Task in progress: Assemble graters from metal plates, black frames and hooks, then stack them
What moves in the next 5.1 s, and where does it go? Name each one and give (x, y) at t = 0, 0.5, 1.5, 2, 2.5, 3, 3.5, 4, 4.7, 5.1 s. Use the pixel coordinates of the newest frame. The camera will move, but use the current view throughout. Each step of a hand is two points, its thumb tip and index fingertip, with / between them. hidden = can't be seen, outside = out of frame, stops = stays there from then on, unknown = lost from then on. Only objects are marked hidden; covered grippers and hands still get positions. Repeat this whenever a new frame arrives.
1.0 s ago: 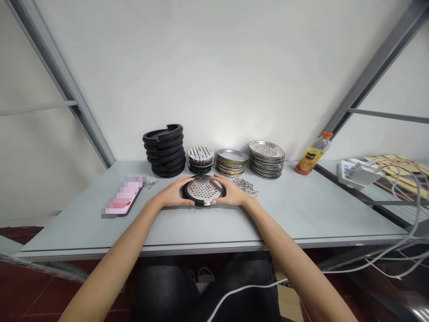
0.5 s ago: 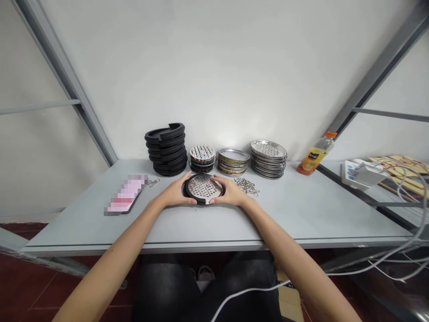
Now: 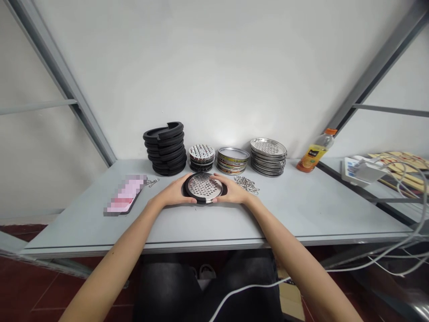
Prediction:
round perforated grater in black frame: (204, 188) (203, 188) (204, 189) (204, 187) (207, 178) (209, 186) (206, 189) stops
small metal hook: (153, 182) (153, 182) (153, 182) (153, 182) (153, 182) (153, 182) (177, 180) (182, 185) stops
left hand: (197, 203)/(195, 173) (197, 202)/(197, 175) (198, 205)/(198, 173) (198, 200)/(199, 179) (194, 186)/(191, 166) (195, 187)/(194, 173) (183, 177)/(181, 178) (181, 185)/(183, 182) (183, 185)/(183, 184) (183, 186)/(183, 188)
right hand: (213, 203)/(210, 177) (213, 202)/(210, 176) (213, 204)/(210, 177) (212, 203)/(210, 176) (221, 174)/(220, 176) (221, 174)/(220, 179) (219, 178)/(218, 180) (214, 188)/(213, 180) (218, 183)/(213, 179) (214, 184)/(212, 179)

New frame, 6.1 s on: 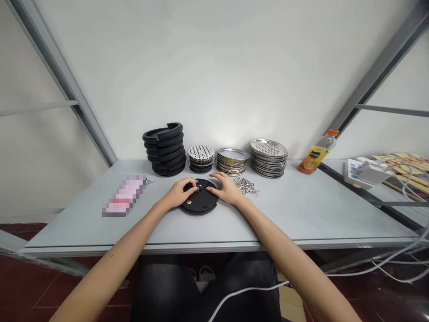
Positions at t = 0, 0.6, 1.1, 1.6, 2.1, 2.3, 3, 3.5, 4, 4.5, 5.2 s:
small metal hook: (196, 189) (204, 188) (215, 177) (208, 171) (204, 175) (205, 175) (204, 175) stops
left hand: (196, 188)/(195, 189) (202, 188)/(201, 190) (205, 181)/(207, 182) (200, 182)/(203, 181) (199, 179)/(200, 179) (201, 182)/(201, 176) (205, 181)/(203, 177) (200, 180)/(203, 178) stops
right hand: (208, 188)/(207, 176) (208, 188)/(206, 188) (219, 171)/(218, 174) (208, 164)/(208, 169) (205, 175)/(205, 170) (207, 175)/(207, 173) (206, 178)/(203, 172) (208, 178)/(201, 177) stops

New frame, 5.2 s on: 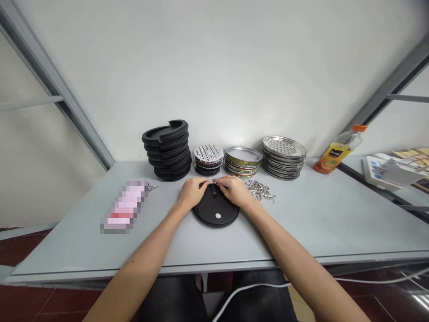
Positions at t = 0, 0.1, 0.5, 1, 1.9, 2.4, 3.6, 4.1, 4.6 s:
left hand: (208, 182)/(212, 181) (208, 182)/(212, 181) (208, 182)/(212, 180) (215, 191)/(213, 185) (216, 189)/(211, 184) stops
right hand: (219, 184)/(211, 181) (219, 185)/(211, 183) (220, 185)/(211, 185) (220, 184)/(212, 185) (220, 184)/(212, 185) (220, 185)/(214, 190) (221, 185)/(212, 188) (224, 185)/(215, 187) (222, 183)/(216, 181)

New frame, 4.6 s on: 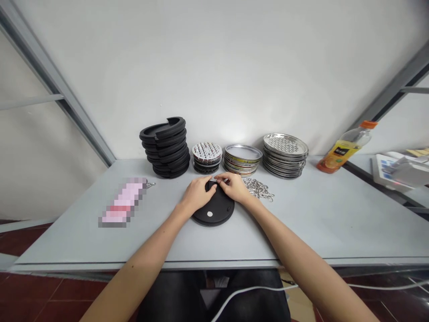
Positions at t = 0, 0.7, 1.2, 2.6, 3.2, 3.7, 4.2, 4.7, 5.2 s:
round perforated grater in black frame: (212, 204) (212, 204) (210, 204) (204, 191) (205, 193) (207, 192) (207, 187) (219, 182) (311, 197)
left hand: (214, 185)/(215, 175) (210, 190)/(211, 179) (209, 190)/(209, 177) (199, 174)/(205, 177) (198, 213)/(204, 177) (200, 212)/(205, 177) (203, 204)/(206, 181) (193, 178)/(199, 169) (195, 178)/(199, 183)
right hand: (220, 181)/(214, 179) (220, 179)/(214, 177) (219, 179)/(215, 178) (206, 213)/(195, 198) (211, 209)/(211, 172) (212, 205)/(212, 176) (210, 208)/(203, 190) (230, 191)/(222, 176) (316, 207)/(310, 191)

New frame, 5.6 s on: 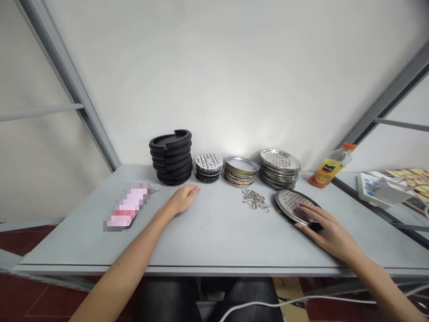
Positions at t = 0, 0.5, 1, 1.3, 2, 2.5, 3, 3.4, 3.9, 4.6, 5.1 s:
small metal hook: (154, 191) (154, 191) (154, 191) (154, 191) (198, 192) (193, 191) (206, 196) (208, 196) (209, 194) (210, 193) (197, 191)
right hand: (300, 224)/(297, 207) (296, 222)/(290, 204) (220, 198)/(215, 197) (212, 200)/(208, 200) (215, 195)/(211, 194) (217, 196)/(212, 195) (211, 200)/(208, 196) (211, 198)/(208, 199) (208, 204)/(206, 206) (213, 197)/(209, 197) (218, 192)/(214, 192)

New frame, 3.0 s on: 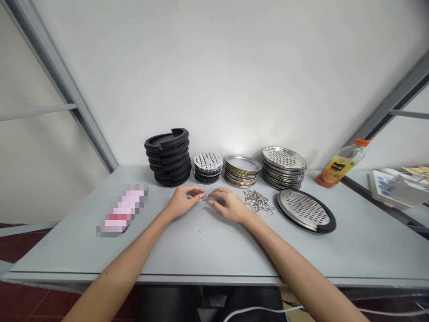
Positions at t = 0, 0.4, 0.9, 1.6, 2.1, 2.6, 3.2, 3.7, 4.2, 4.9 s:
small metal hook: (204, 199) (206, 199) (207, 197) (208, 195) (195, 193) (197, 196) (192, 196) (188, 195) hidden hidden
plain round silver plate: (243, 164) (243, 164) (243, 164) (243, 164) (243, 164) (243, 163) (246, 164) (236, 170) (213, 190) (209, 199)
left hand: (205, 195)/(206, 193) (206, 196)/(206, 190) (207, 197)/(208, 186) (204, 193)/(205, 188) (195, 190)/(197, 186) (193, 194)/(197, 187) (185, 191)/(188, 187) (185, 193)/(187, 193) (183, 192)/(185, 192) (189, 195)/(198, 200)
right hand: (210, 202)/(207, 199) (210, 201)/(207, 202) (206, 208)/(204, 209) (212, 199)/(208, 199) (218, 194)/(214, 194) (245, 174)/(245, 168) (250, 168)/(248, 169) (260, 167)/(251, 168) (229, 185)/(227, 185) (216, 215)/(216, 215)

